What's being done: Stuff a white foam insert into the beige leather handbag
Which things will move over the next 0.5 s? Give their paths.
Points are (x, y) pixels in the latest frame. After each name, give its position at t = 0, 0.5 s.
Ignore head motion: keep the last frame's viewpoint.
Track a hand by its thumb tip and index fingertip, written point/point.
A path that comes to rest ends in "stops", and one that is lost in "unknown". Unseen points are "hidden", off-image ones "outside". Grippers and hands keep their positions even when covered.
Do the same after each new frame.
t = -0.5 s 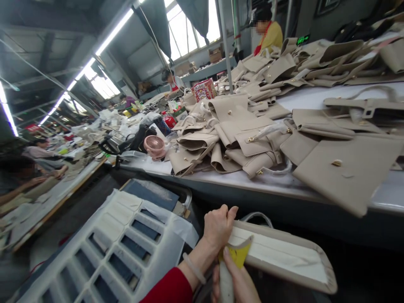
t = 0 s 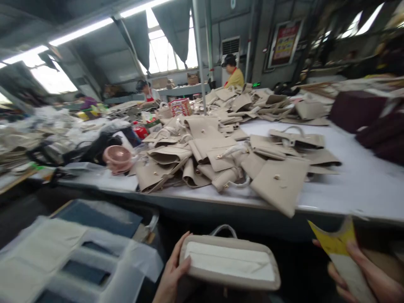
yellow scraper tool with wrapped handle: (284, 223) (337, 183)
left hand: (187, 255)/(187, 235) (189, 245)/(187, 233)

